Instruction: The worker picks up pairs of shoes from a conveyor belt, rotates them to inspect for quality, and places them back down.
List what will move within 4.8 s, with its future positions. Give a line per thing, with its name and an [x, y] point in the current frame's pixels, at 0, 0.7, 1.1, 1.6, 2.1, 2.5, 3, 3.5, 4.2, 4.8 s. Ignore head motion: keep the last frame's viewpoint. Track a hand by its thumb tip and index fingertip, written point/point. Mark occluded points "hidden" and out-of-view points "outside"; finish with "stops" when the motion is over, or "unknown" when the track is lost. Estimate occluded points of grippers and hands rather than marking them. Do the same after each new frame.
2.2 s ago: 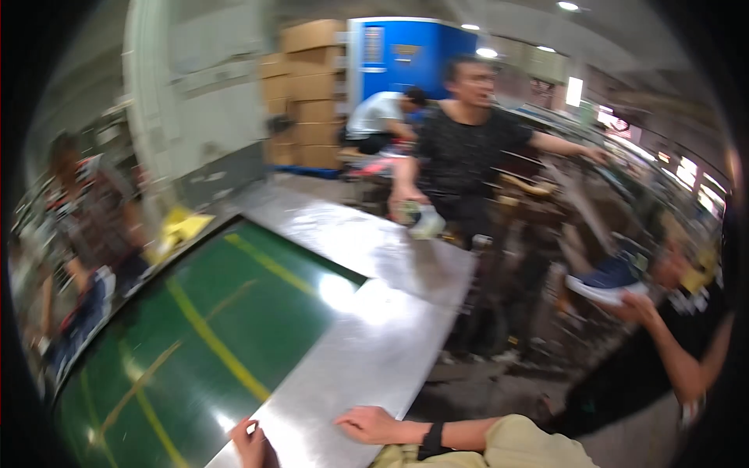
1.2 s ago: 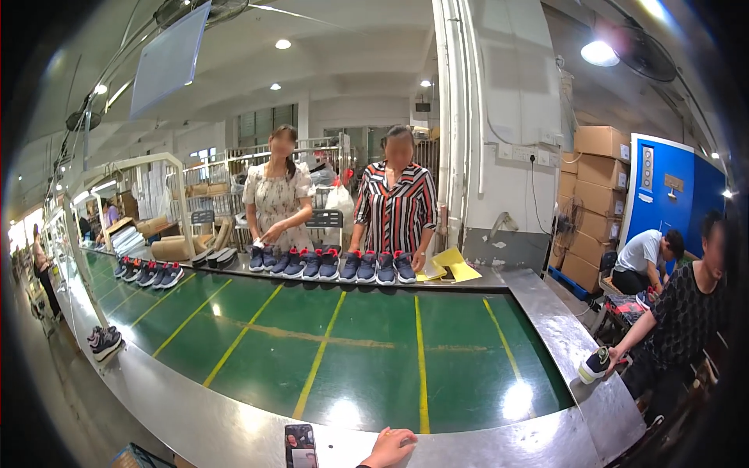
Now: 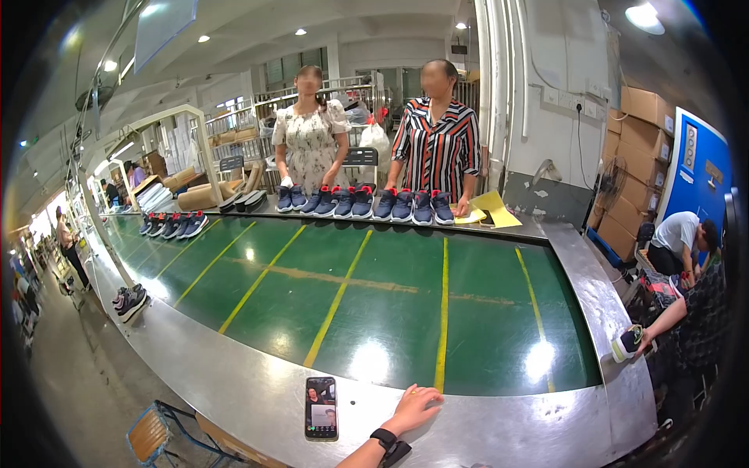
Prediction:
small black thread snips: hidden outside outside outside [472, 467] outside outside [486, 397] [452, 431] [477, 433]
right hand: outside outside outside/[480, 467] outside/[480, 467] outside/[476, 460] outside/[471, 466] outside/[478, 463] [476, 398]/[462, 409] [439, 429]/[446, 433] [461, 438]/[454, 435]

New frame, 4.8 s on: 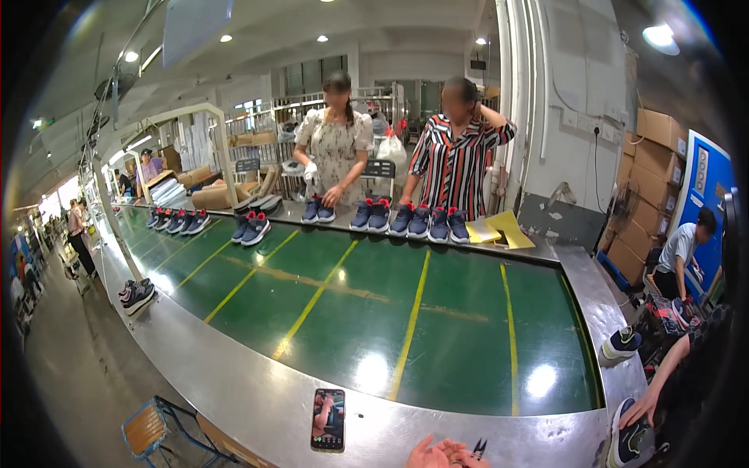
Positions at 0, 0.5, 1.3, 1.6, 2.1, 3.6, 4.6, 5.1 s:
small black thread snips: [479, 450] [478, 448] [480, 444] [479, 446] [475, 449] [470, 453] [459, 448] [454, 445]
left hand: [425, 433]/[446, 438] [433, 430]/[459, 428] [444, 430]/[474, 424] [449, 438]/[476, 430] [451, 441]/[474, 435] [441, 436]/[451, 441] [436, 444]/[437, 457] [458, 433]/[471, 443]
right hand: [462, 455]/[455, 450] [456, 453]/[459, 454] [457, 454]/[460, 452] [455, 452]/[462, 452] [453, 453]/[457, 455] [447, 459]/[456, 450] [417, 461]/[422, 454] [442, 451]/[446, 442]

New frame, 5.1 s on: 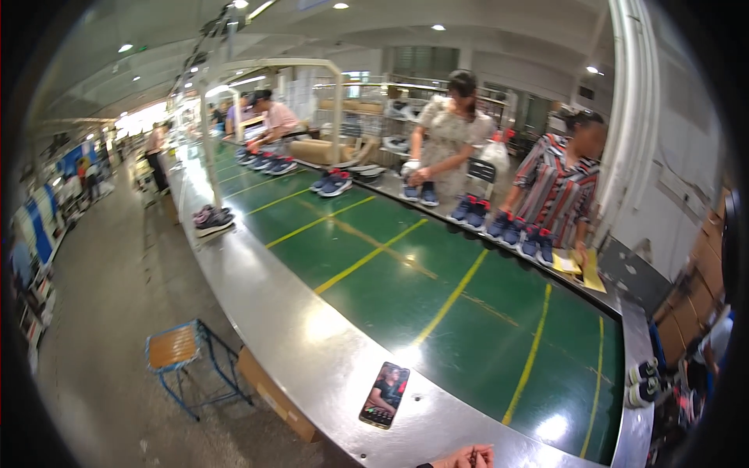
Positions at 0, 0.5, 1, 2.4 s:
small black thread snips: [473, 457] [523, 457] [550, 452] [461, 457]
left hand: [483, 446]/[490, 460] [166, 241]/[171, 239] [526, 433]/[528, 448] [485, 455]/[484, 463]
right hand: [460, 460]/[467, 452] [514, 453]/[513, 461] [539, 446]/[530, 456] [455, 453]/[455, 447]

